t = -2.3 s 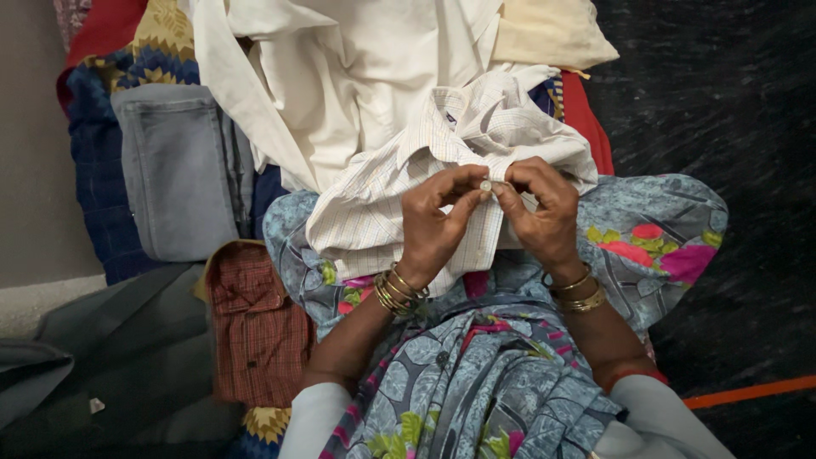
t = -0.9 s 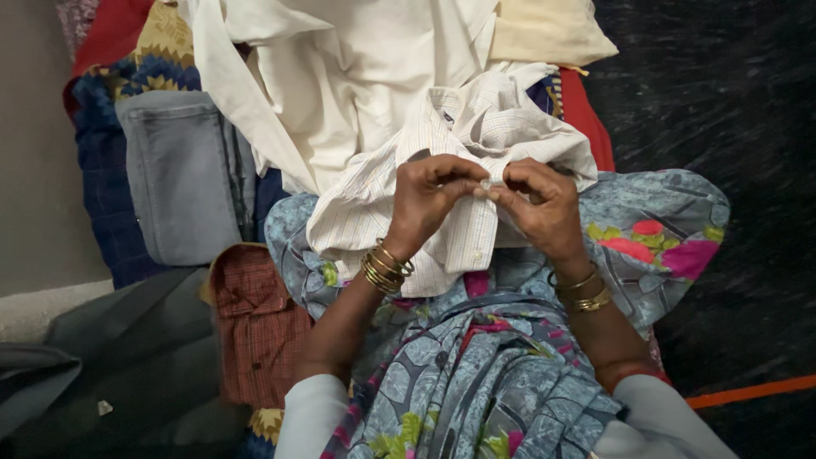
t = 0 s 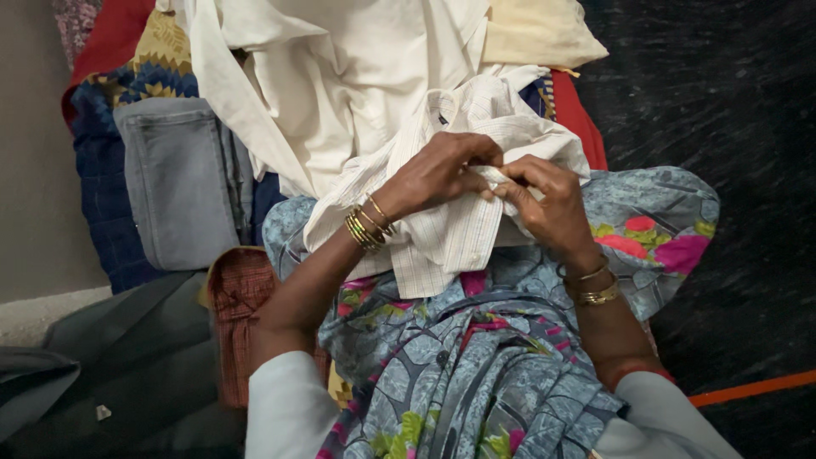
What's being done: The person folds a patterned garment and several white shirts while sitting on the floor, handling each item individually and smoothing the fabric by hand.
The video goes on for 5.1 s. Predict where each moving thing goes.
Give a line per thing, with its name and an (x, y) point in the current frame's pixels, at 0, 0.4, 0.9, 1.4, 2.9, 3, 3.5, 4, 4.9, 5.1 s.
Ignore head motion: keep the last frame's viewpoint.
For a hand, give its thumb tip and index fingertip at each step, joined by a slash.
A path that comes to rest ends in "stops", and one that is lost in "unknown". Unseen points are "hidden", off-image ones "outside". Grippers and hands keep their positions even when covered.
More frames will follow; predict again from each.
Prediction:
left hand: (488, 189)/(498, 160) (488, 187)/(485, 169) (481, 182)/(480, 171) (475, 187)/(475, 176) (470, 153)/(483, 146) (463, 138)/(471, 129) (439, 109)/(447, 102) (410, 123)/(417, 119) (423, 198)/(407, 164) (413, 212)/(417, 162)
right hand: (497, 186)/(501, 177) (497, 189)/(496, 178) (500, 184)/(499, 175) (492, 192)/(493, 179) (506, 171)/(505, 160) (512, 175)/(509, 159) (516, 176)/(516, 160) (521, 204)/(517, 195) (502, 265)/(488, 254) (495, 268)/(483, 255)

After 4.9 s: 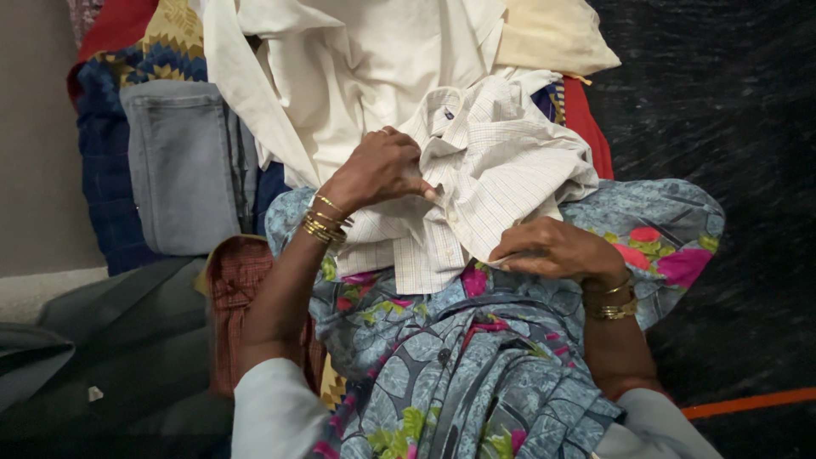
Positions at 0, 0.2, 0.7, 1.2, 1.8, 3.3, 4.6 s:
white checked button-up shirt: (459, 179) (457, 179) (456, 184) (450, 173) (455, 177) (448, 176) (456, 162)
left hand: (432, 200)/(418, 164) (420, 213)/(427, 164) (432, 164)/(419, 150) (390, 118)/(399, 118) (404, 179)/(421, 173) (440, 149)/(412, 148) (445, 93)/(426, 90)
right hand: (508, 270)/(494, 258) (501, 272)/(489, 259) (456, 153)/(441, 140) (521, 149)/(530, 130) (497, 161)/(488, 138) (482, 185)/(491, 162) (483, 182)/(487, 167)

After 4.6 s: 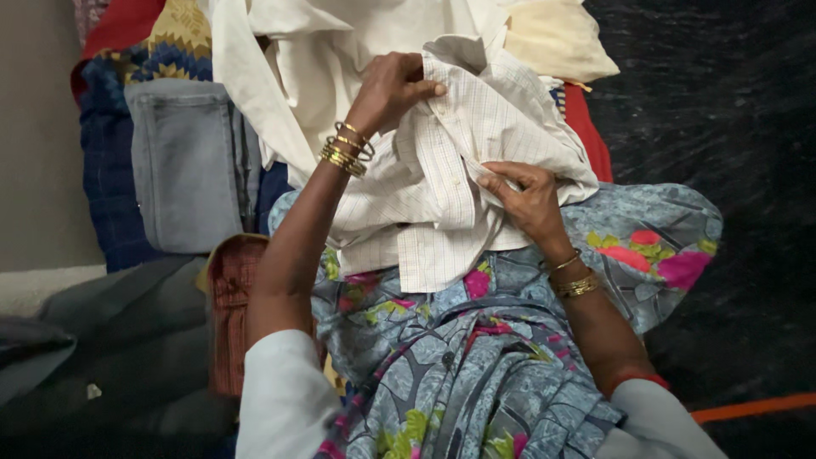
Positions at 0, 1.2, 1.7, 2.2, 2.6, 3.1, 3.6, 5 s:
left hand: (443, 91)/(424, 89) (470, 191)/(467, 177) (463, 184)/(462, 175) (463, 186)/(460, 182) (466, 185)/(462, 180) (460, 183)/(461, 176) (468, 186)/(478, 130) (472, 179)/(468, 169)
right hand: (481, 181)/(485, 166) (480, 184)/(473, 183) (476, 181)/(480, 179) (477, 184)/(480, 184) (476, 184)/(478, 186) (472, 190)/(477, 183) (477, 192)/(480, 185) (480, 184)/(484, 176)

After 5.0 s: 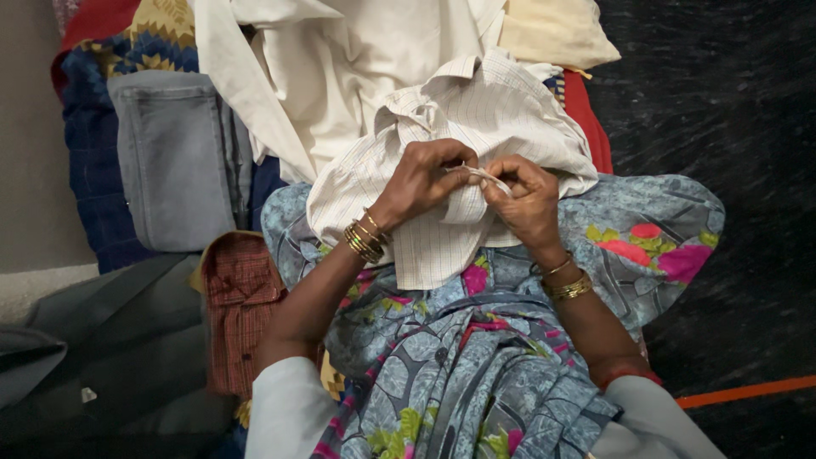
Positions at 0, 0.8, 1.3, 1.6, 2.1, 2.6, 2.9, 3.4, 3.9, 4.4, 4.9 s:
white checked button-up shirt: (456, 153) (455, 155) (456, 157) (456, 159) (457, 159) (447, 156) (451, 155) (445, 154) (443, 145) (452, 133) (451, 141)
left hand: (475, 177)/(471, 166) (470, 180)/(480, 157) (459, 162)/(470, 153) (459, 158)/(468, 153) (458, 145)/(463, 144) (451, 68)/(458, 65) (456, 76)/(462, 75) (447, 89)/(453, 85) (435, 194)/(422, 170) (468, 154)/(458, 149) (466, 184)/(457, 181)
right hand: (483, 181)/(487, 173) (491, 180)/(494, 169) (482, 179)/(481, 166) (480, 183)/(481, 172) (483, 161)/(480, 153) (510, 166)/(511, 156) (508, 165)/(501, 151) (508, 171)/(499, 166) (502, 174)/(494, 164) (499, 168)/(491, 160) (513, 168)/(509, 162)

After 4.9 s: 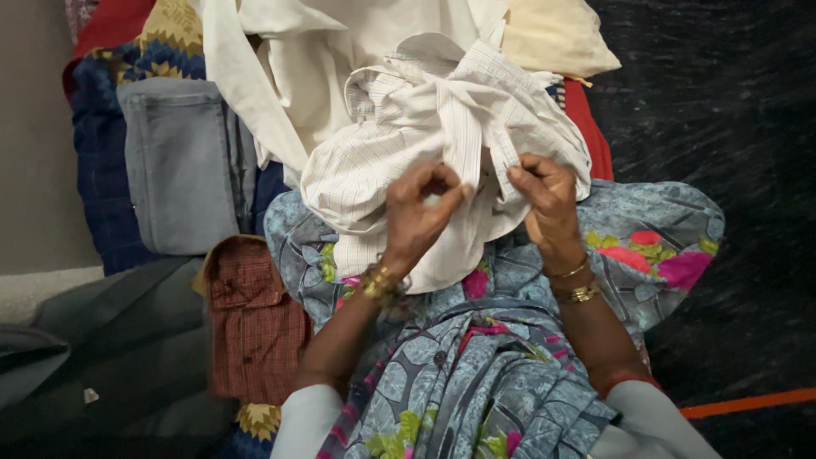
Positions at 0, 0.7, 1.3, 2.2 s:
left hand: (464, 187)/(454, 184) (485, 189)/(488, 184) (477, 198)/(475, 179) (475, 191)/(474, 181)
right hand: (511, 171)/(506, 165) (500, 188)/(492, 178) (489, 193)/(493, 185) (480, 203)/(491, 187)

